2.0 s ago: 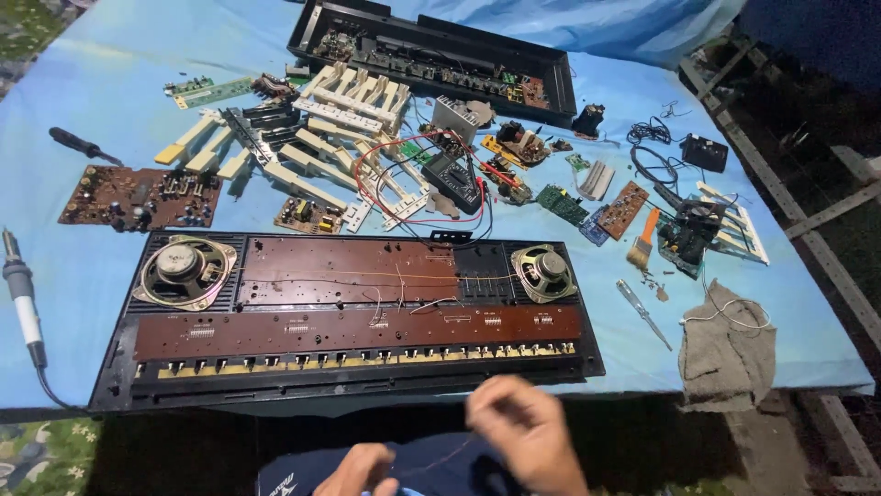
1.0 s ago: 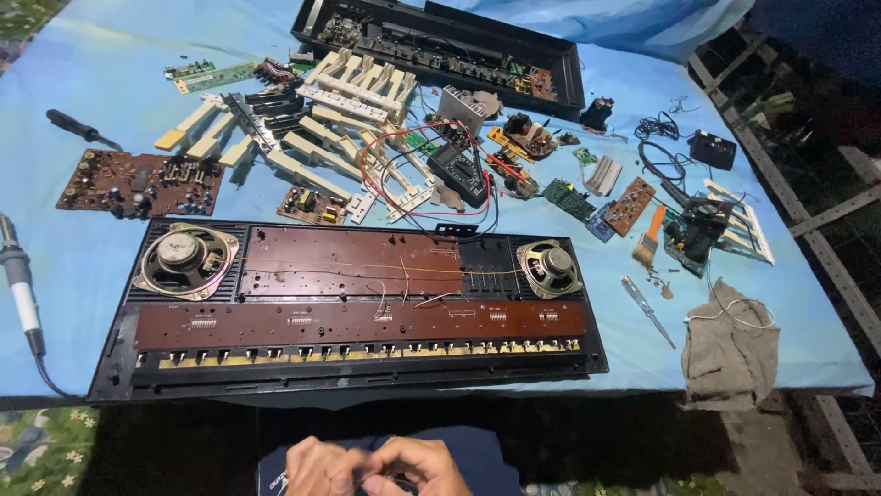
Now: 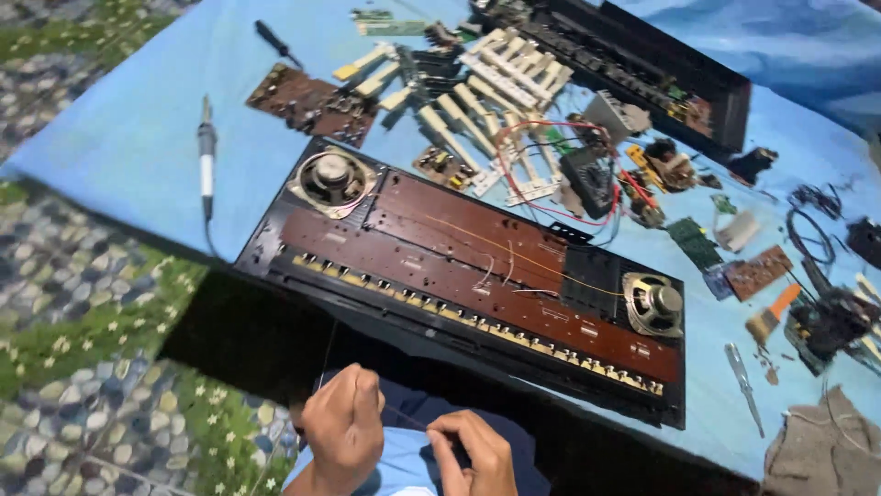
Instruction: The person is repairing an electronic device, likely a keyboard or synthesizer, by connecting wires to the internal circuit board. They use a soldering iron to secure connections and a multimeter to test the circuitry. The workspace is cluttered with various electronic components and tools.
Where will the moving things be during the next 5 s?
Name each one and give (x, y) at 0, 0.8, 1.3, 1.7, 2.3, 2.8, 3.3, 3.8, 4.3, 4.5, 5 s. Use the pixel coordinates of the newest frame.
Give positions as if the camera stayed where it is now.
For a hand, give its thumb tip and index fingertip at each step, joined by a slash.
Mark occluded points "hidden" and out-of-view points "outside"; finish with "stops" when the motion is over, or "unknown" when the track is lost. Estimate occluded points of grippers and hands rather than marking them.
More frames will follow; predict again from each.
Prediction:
thin brown wire: (403, 417) (433, 439) (480, 345) (526, 303) (481, 281) (460, 297) (472, 310) (494, 282) (451, 274) (441, 278) (437, 253)
left hand: (370, 375)/(378, 403) (415, 371)/(411, 404) (476, 361)/(458, 386) (478, 329)/(462, 354) (434, 317)/(416, 345) (448, 321)/(434, 336) (456, 326)/(443, 337) (439, 318)/(430, 331) (412, 306)/(415, 325) (404, 301)/(408, 318) (426, 311)/(416, 322)
right hand: (436, 439)/(432, 438) (494, 428)/(485, 414) (491, 352)/(489, 349) (578, 278)/(576, 280) (559, 284)/(562, 277) (472, 302)/(470, 270) (488, 297)/(483, 295) (544, 254)/(535, 252) (494, 261)/(498, 254) (481, 266)/(484, 262) (434, 292)/(433, 272)

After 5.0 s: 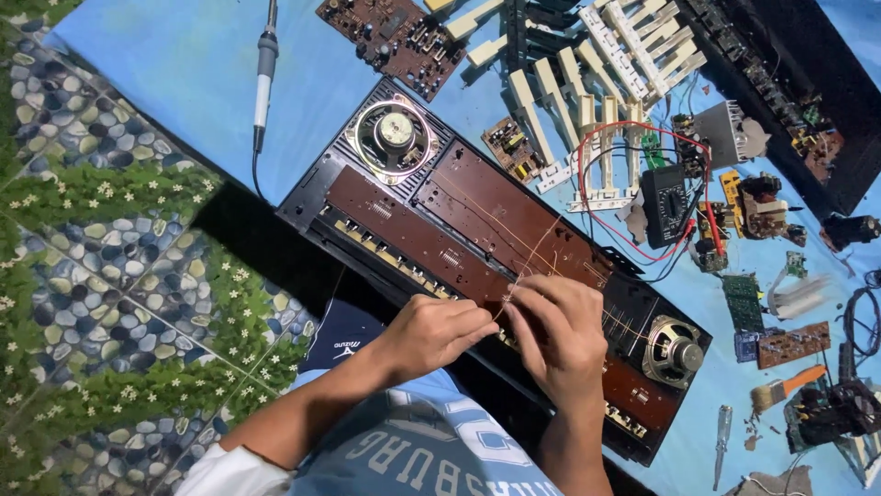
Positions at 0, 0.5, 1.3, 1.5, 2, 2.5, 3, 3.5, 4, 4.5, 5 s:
thin brown wire: (526, 267) (499, 312) (474, 276) (471, 276) (474, 276) (528, 275) (554, 282) (609, 298) (678, 351) (764, 435) (769, 459)
left hand: (489, 326)/(474, 331) (478, 315)/(473, 321) (441, 266)/(441, 254) (447, 280)/(452, 269) (449, 282)/(451, 276) (447, 279)/(448, 275) (449, 275)/(449, 270) (448, 275)/(449, 270) (449, 278)/(457, 274) (458, 284)/(460, 285) (454, 290)/(457, 290)
right hand: (505, 308)/(513, 292) (511, 313)/(512, 302) (492, 280)/(487, 276) (487, 283)/(484, 277) (479, 276)/(481, 277) (546, 270)/(545, 257) (572, 270)/(566, 265) (619, 289)/(618, 287) (684, 348)/(698, 340) (749, 412)/(762, 408) (750, 433)/(766, 427)

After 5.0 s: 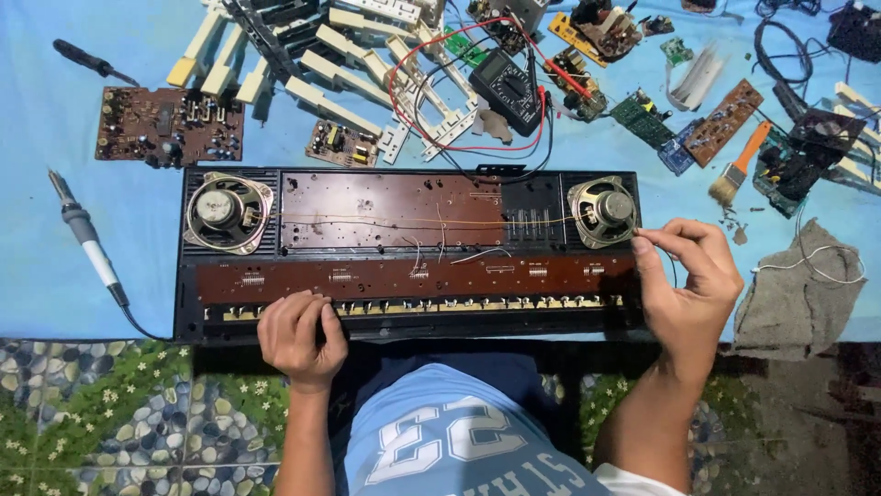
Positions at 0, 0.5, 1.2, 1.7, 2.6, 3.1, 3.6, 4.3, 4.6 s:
thin brown wire: (663, 256) (613, 245) (647, 235) (573, 245) (535, 250) (506, 232) (490, 249) (492, 261) (488, 259)
short white wire: (482, 254) (482, 254) (482, 254) (482, 254) (482, 254) (482, 254) (482, 254) (486, 274) (484, 275)
left hand: (324, 302)/(326, 301) (324, 303)/(326, 300) (326, 302)/(329, 299) (328, 303)/(331, 300) (332, 306)/(335, 303) (333, 307)/(336, 301) (345, 313)/(348, 300) (461, 310)/(451, 260) (456, 307)/(449, 261)
right hand: (639, 243)/(646, 229) (599, 240)/(607, 227) (643, 239)/(655, 227) (579, 252)/(582, 235) (550, 251)/(546, 244) (529, 236)/(516, 231) (508, 254)/(497, 250) (512, 261)/(504, 262) (513, 263)/(501, 258)

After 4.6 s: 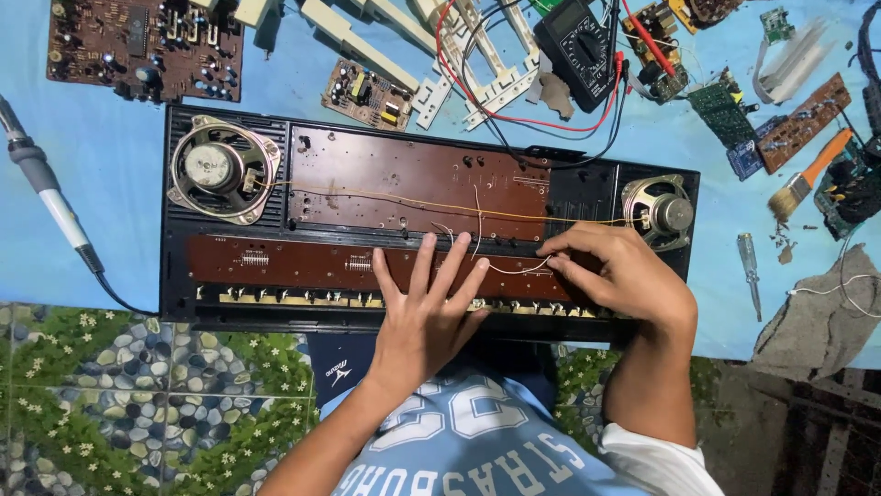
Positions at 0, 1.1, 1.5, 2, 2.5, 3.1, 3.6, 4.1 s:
thin brown wire: (530, 256) (535, 251) (531, 247) (520, 232) (513, 227) (512, 232) (518, 232) (519, 231)
short white wire: (520, 271) (515, 273) (513, 271) (505, 265) (497, 261) (498, 265) (502, 264) (504, 261)
right hand: (560, 266)/(545, 256) (548, 256)/(546, 238) (545, 253)/(542, 237) (533, 230)/(532, 220) (522, 222)/(521, 217) (519, 228)/(530, 217) (526, 225)/(547, 226) (528, 224)/(549, 226)

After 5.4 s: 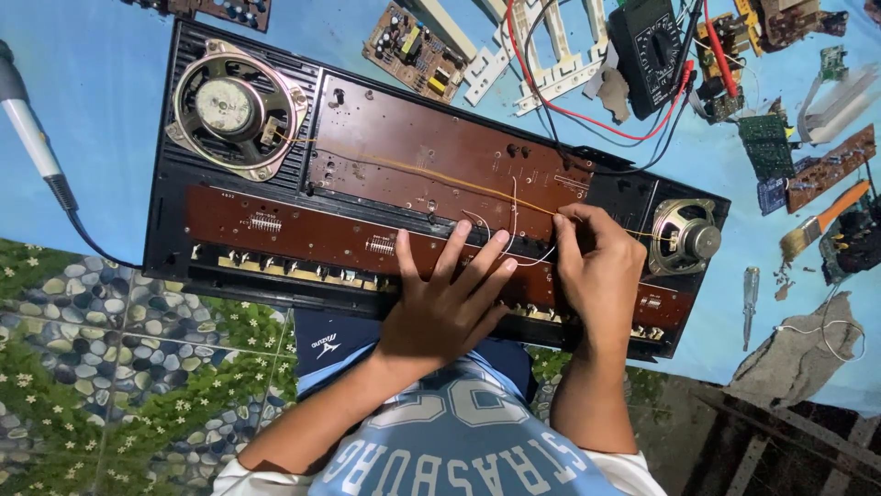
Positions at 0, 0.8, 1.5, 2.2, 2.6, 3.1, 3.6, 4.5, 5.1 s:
thin brown wire: (553, 230) (570, 238) (554, 228) (553, 226) (555, 223) (549, 229) (532, 252) stops
short white wire: (537, 260) (542, 260) (537, 253) (537, 250) (538, 248) (542, 253) (541, 275) stops
left hand: (505, 302)/(518, 255) (505, 301)/(516, 255) (506, 301)/(517, 254) (507, 300)/(515, 255) (507, 300)/(513, 253) (505, 298)/(513, 252) (499, 305)/(504, 271) (525, 239)/(534, 234) (514, 248)/(531, 239)
right hand: (562, 221)/(561, 218) (579, 241)/(582, 233) (557, 221)/(559, 219) (561, 216)/(564, 217) (561, 217)/(564, 218) (558, 220)/(560, 220) (552, 235)/(551, 231) (543, 245)/(542, 244) (541, 249)/(537, 246)

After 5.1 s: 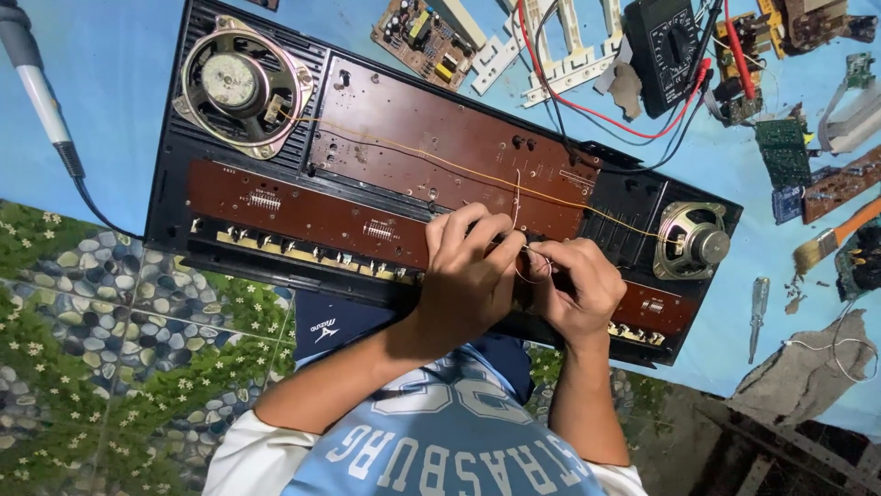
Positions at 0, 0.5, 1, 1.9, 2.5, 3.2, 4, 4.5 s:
thin brown wire: (527, 248) (530, 250) (528, 245) (556, 226) (557, 221) stops
short white wire: (530, 281) (541, 279) (540, 279) (552, 251) (550, 248) stops
left hand: (508, 245)/(526, 237) (476, 224)/(487, 210) (531, 246)/(531, 222) (513, 253)/(525, 234) (513, 264)/(513, 245) (506, 267)/(512, 250) stops
right hand: (536, 249)/(532, 245) (547, 241)/(545, 241) (540, 242)/(539, 240) (566, 221)/(569, 222) stops

